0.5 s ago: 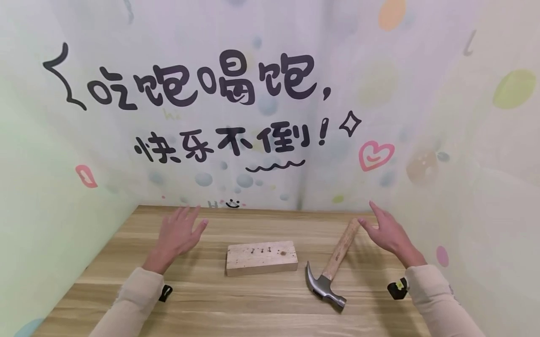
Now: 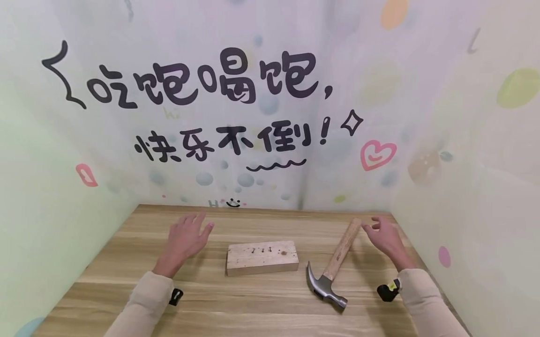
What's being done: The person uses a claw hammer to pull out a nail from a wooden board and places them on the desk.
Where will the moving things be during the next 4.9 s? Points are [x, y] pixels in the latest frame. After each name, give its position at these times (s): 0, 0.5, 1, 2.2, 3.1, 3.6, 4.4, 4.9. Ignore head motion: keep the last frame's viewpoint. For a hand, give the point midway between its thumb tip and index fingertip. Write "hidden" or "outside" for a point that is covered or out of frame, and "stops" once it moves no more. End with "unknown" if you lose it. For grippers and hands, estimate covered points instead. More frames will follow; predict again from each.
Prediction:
claw hammer with wooden handle: [337, 262] [337, 262] [337, 262] [338, 257] [343, 251] [340, 248] [327, 239] [303, 237]
wooden board: [262, 256] [262, 256] [262, 256] [263, 255] [266, 256] [270, 262] [280, 268] [282, 270]
left hand: [208, 218] [217, 224] [222, 233] [236, 252] [240, 241] [246, 236] [265, 236] [270, 235]
right hand: [365, 219] [361, 235] [349, 241] [345, 235] [352, 220] [341, 219] [318, 219] [289, 218]

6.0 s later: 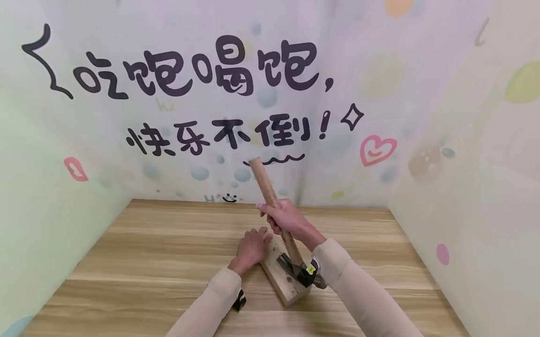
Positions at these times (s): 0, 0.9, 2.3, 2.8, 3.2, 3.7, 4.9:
claw hammer with wooden handle: [284, 229] [286, 233] [293, 232] [309, 236] [311, 236] [313, 232] [325, 218]
small metal nail: [284, 257] [284, 257] [284, 257] [292, 253] stops
right hand: [259, 212] [264, 223] [276, 224] [294, 233] [295, 233] [299, 229] [313, 211]

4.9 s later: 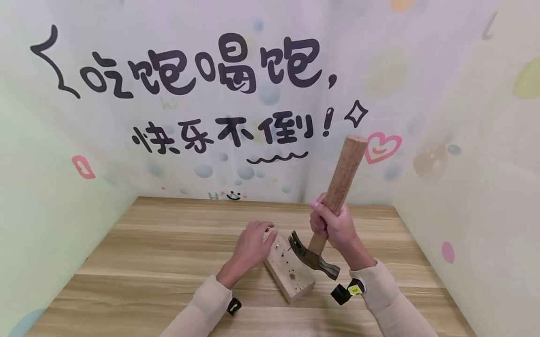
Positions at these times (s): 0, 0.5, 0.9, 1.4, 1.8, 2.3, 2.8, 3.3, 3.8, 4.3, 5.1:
claw hammer with wooden handle: [327, 215] [328, 214] [326, 216] [324, 221] [322, 223] [319, 226] [316, 228] stops
small metal nail: [292, 245] [290, 244] [287, 246] [284, 247] [276, 245] [262, 240] [244, 243] [237, 247] [231, 254] stops
left hand: [275, 229] [286, 244] [288, 253] [285, 251] [277, 250] [262, 247] [244, 250] [236, 254] [229, 261] [230, 262] [242, 249]
right hand: [315, 209] [316, 206] [314, 208] [312, 213] [311, 217] [306, 221] [303, 222] [302, 223] [299, 223] stops

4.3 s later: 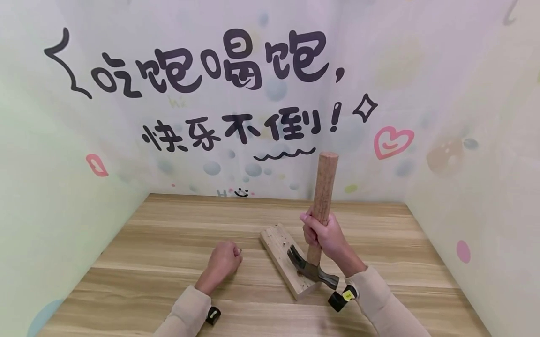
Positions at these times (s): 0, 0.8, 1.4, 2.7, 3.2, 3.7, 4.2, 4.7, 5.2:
claw hammer with wooden handle: [318, 225] [318, 226] [313, 229] [291, 225] [286, 222] [288, 221] [289, 221] [293, 221] [316, 227]
left hand: [237, 258] [249, 245] [269, 229] stops
right hand: [304, 220] [304, 223] [298, 226] [270, 217] [266, 211] [268, 210] [271, 212] [273, 212] [299, 223]

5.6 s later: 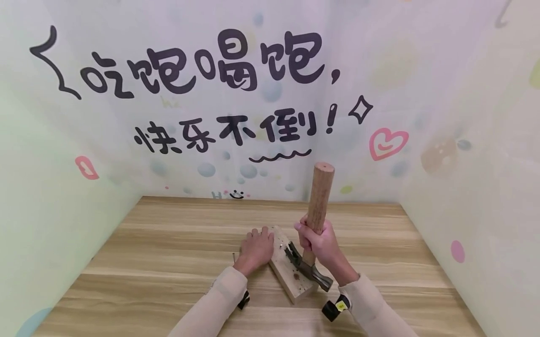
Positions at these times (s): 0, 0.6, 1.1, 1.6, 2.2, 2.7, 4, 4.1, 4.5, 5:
claw hammer with wooden handle: [314, 231] [316, 232] [320, 232] [325, 224] [329, 220] [329, 222] [324, 230] stops
small metal nail: [289, 252] [289, 253] [289, 253] [290, 248] [290, 247] [290, 246] [275, 243] [272, 242] [258, 239] [245, 241]
left hand: [269, 232] [269, 233] [269, 233] [257, 228] [269, 240] [289, 256] [276, 245] [273, 244] [259, 242] [247, 246]
right hand: [298, 228] [301, 228] [305, 227] [309, 220] [315, 218] [315, 219] [311, 227] stops

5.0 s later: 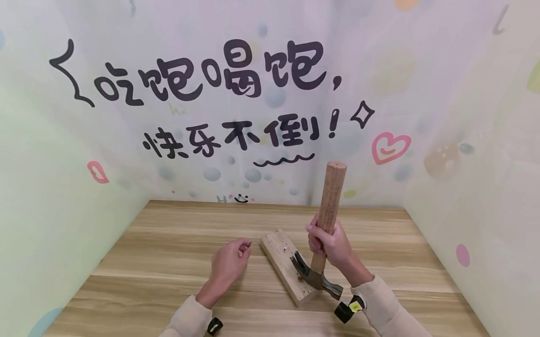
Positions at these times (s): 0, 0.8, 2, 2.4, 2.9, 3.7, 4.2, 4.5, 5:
small metal nail: [250, 243] [232, 252] [231, 257] stops
left hand: [251, 248] [233, 257] [230, 260] [231, 260] [231, 260] [260, 234] [272, 231] stops

